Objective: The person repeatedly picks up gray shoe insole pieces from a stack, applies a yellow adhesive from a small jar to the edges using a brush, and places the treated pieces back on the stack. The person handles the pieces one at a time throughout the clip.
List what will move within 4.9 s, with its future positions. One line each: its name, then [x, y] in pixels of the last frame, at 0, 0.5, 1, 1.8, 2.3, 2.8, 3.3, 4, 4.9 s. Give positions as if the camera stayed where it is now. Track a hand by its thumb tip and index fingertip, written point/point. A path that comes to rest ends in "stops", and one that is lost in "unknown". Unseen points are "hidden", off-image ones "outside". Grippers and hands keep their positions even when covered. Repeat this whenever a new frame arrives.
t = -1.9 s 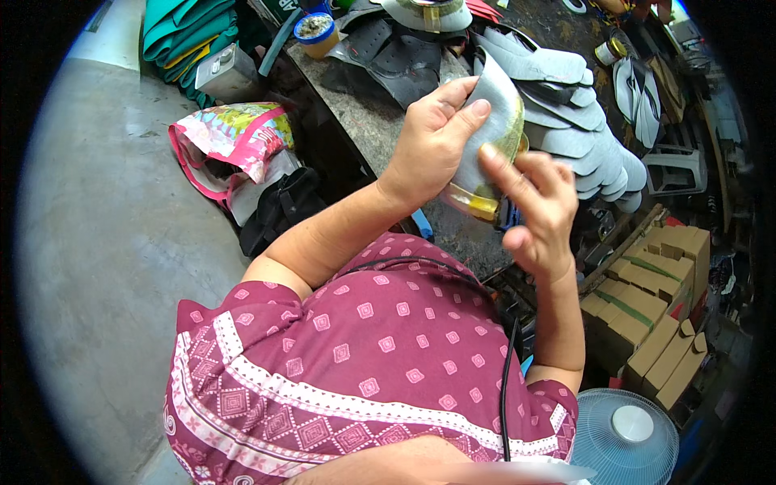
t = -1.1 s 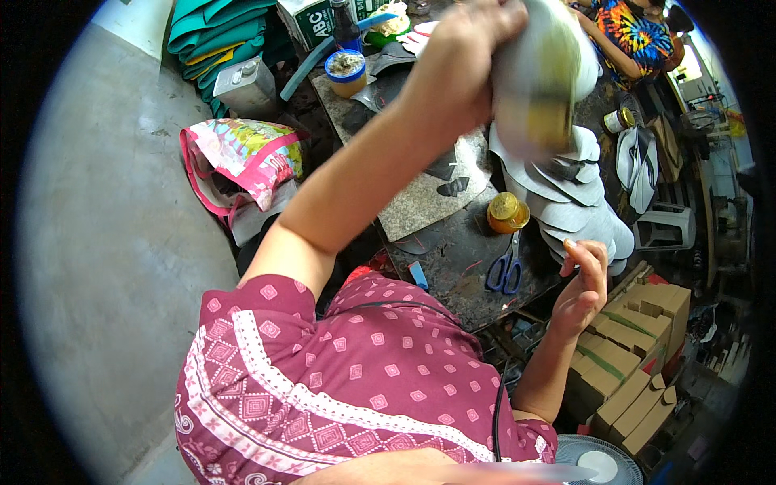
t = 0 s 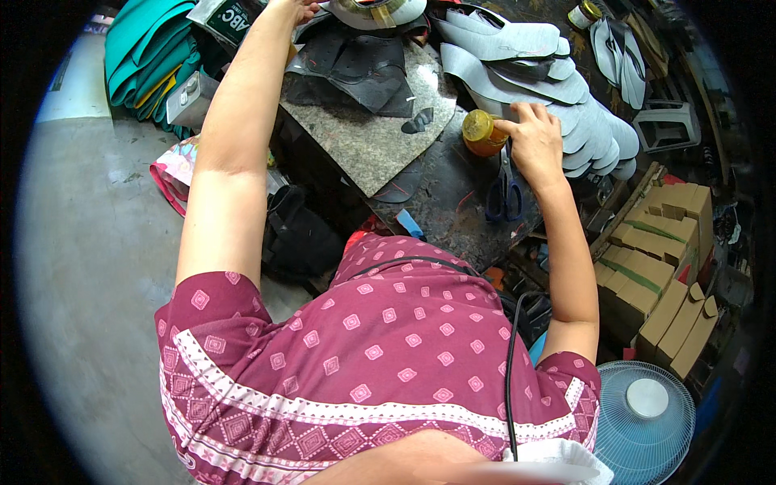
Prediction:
gray shoe piece with glued edge: [371, 4] outside outside outside outside outside hidden hidden hidden
gray shoe piece: [503, 40] [503, 40] [503, 40] [492, 32] [505, 12] [551, 172] [524, 217] [516, 225] [531, 217]
left hand: outside outside [416, 94]/[414, 80] [443, 118]/[444, 103] [499, 63]/[498, 57] [536, 105]/[570, 123] [528, 156]/[539, 166] [523, 161]/[534, 171] [548, 198]/[551, 186]
right hand: [516, 132]/[500, 121] [525, 148]/[510, 140] [571, 27]/outside [504, 29]/outside [543, 21]/outside [625, 207]/[633, 156] [591, 250]/[581, 189] [542, 247]/[555, 184] [567, 229]/[564, 185]

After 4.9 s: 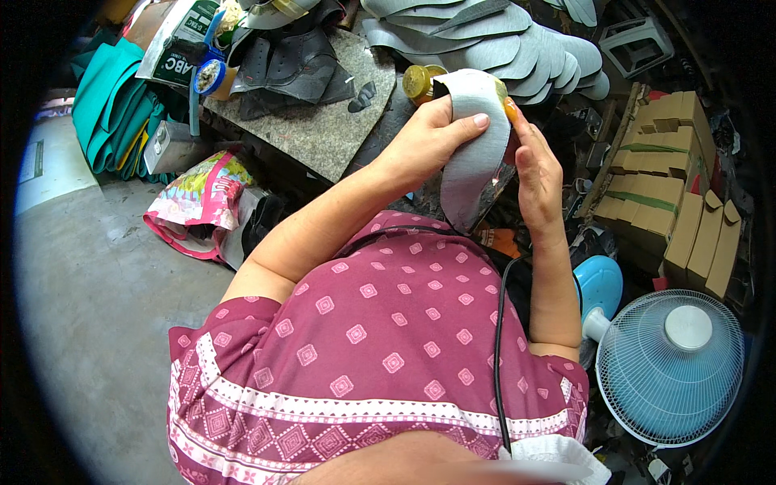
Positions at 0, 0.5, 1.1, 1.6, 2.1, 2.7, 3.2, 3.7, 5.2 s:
gray shoe piece: [474, 143] [470, 151] [461, 149] [448, 134] [423, 137] [374, 134] [383, 112] [423, 113] [431, 152]
left hand: [490, 121]/[496, 112] [478, 130]/[488, 117] [473, 112]/[484, 110] [454, 91]/[467, 82] [424, 90]/[437, 78] [358, 88]/[365, 62] [371, 101]/[384, 87] [402, 81]/[418, 60] [424, 74]/[444, 63]
right hand: [521, 145]/[509, 106] [533, 158]/[519, 97] [550, 161]/[492, 107] [487, 204]/[461, 124] [468, 235]/[439, 162] [459, 97]/[452, 82] [468, 76]/[449, 68] [507, 110]/[440, 67] [450, 201]/[440, 127]

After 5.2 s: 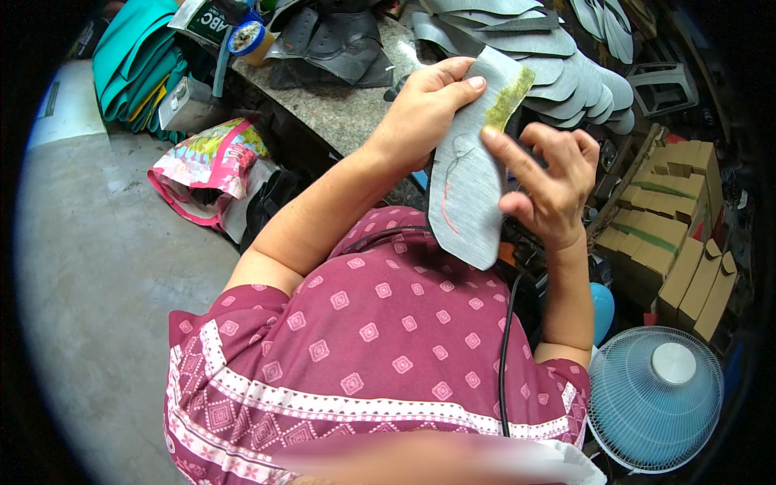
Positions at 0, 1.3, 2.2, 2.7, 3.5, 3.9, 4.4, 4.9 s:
gray shoe piece: [475, 158] [512, 163] [464, 121] [388, 106] [421, 109] [442, 113] [444, 115] [450, 112]
left hand: [483, 81]/[501, 74] [510, 143]/[517, 116] [369, 63]/[466, 77] [371, 86]/[390, 97] [402, 87]/[412, 73] [433, 93]/[444, 82] [439, 90]/[451, 82] [444, 86]/[454, 82]
right hand: [491, 209]/[490, 135] [532, 183]/[550, 132] [498, 182]/[500, 129] [514, 101]/[501, 84] [524, 109]/[506, 85] [514, 145]/[483, 88] [479, 182]/[481, 110] [489, 196]/[482, 127]

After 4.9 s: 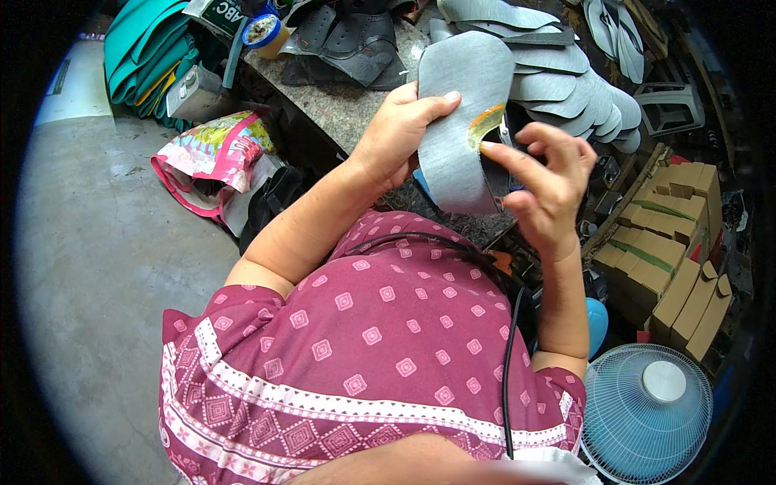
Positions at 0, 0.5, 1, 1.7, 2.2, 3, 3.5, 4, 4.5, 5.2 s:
gray shoe piece: [461, 121] [464, 124] [465, 129] [441, 121] [427, 102] [453, 131] [456, 135] [456, 131] [447, 103] [421, 103]
left hand: [458, 95]/[467, 92] [467, 95]/[477, 96] [468, 92]/[479, 94] [441, 88]/[450, 84] [418, 130]/[426, 84] [442, 70]/[454, 66] [453, 67]/[466, 68] [449, 64]/[461, 64] [434, 77]/[448, 70] [407, 72]/[427, 64]
right hand: [496, 208]/[493, 139] [509, 213]/[500, 140] [497, 198]/[494, 143] [493, 182]/[485, 154] [511, 106]/[495, 97] [486, 166]/[482, 94] [506, 176]/[489, 101] [521, 174]/[480, 114] [476, 162]/[471, 122] [515, 105]/[500, 94]

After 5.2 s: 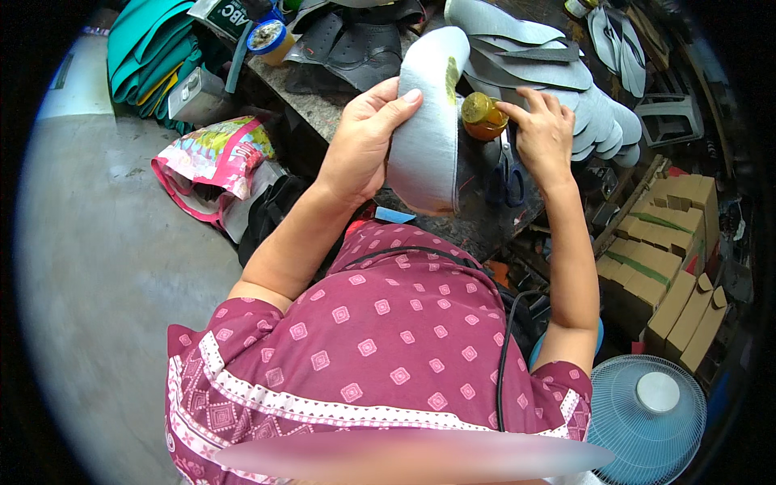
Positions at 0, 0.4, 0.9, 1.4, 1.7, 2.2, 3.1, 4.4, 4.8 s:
gray shoe piece: [428, 121] [454, 125] [486, 150] [475, 126] [466, 119] [454, 117] [471, 130] [439, 109] [460, 109]
left hand: [416, 90]/[435, 82] [438, 80]/[462, 73] [478, 88]/[502, 83] [471, 65]/[494, 66] [459, 58]/[483, 61] [454, 60]/[476, 61] [473, 83]/[488, 74] [425, 72]/[436, 51] [453, 64]/[466, 52]
right hand: [518, 121]/[504, 109] [563, 154]/[521, 107] [544, 185]/[513, 71] [543, 234]/[476, 127] [539, 250]/[461, 154] [543, 224]/[489, 130] [632, 187]/[513, 100] [504, 130]/[505, 117] [563, 197]/[474, 134]

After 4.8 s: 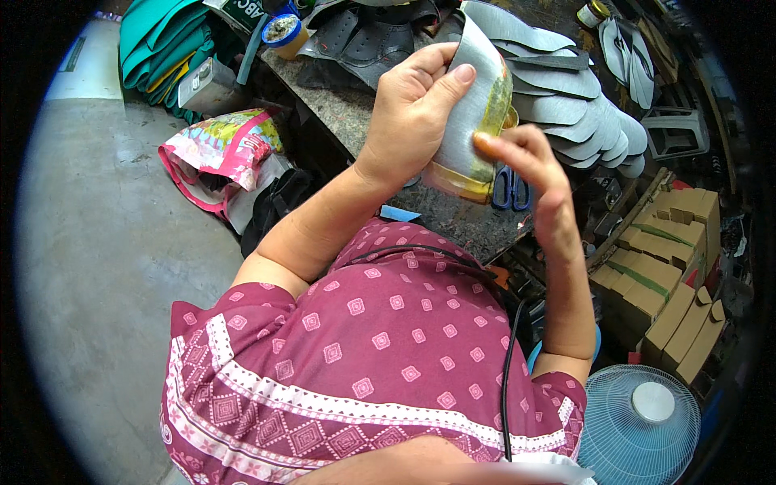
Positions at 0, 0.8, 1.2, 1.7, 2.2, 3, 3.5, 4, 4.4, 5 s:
gray shoe piece: [473, 112] [483, 121] [489, 149] [479, 143] [433, 109] [423, 110] [429, 111] [447, 119] [415, 99] outside
left hand: [469, 68]/[481, 56] [484, 82]/[497, 63] [493, 113]/[507, 89] [476, 110]/[486, 85] [421, 73]/[435, 56] [405, 72]/[423, 55] [416, 70]/[434, 59] [444, 75]/[462, 63] [402, 52]/[423, 40] outside
right hand: [570, 202]/[486, 137] [521, 259]/[489, 157] [605, 195]/[533, 104] [588, 215]/[524, 156] [521, 146]/[504, 140] [511, 132]/[506, 120] [536, 122]/[527, 85] [512, 172]/[473, 146] [491, 188]/[458, 155] [554, 180]/[565, 130]

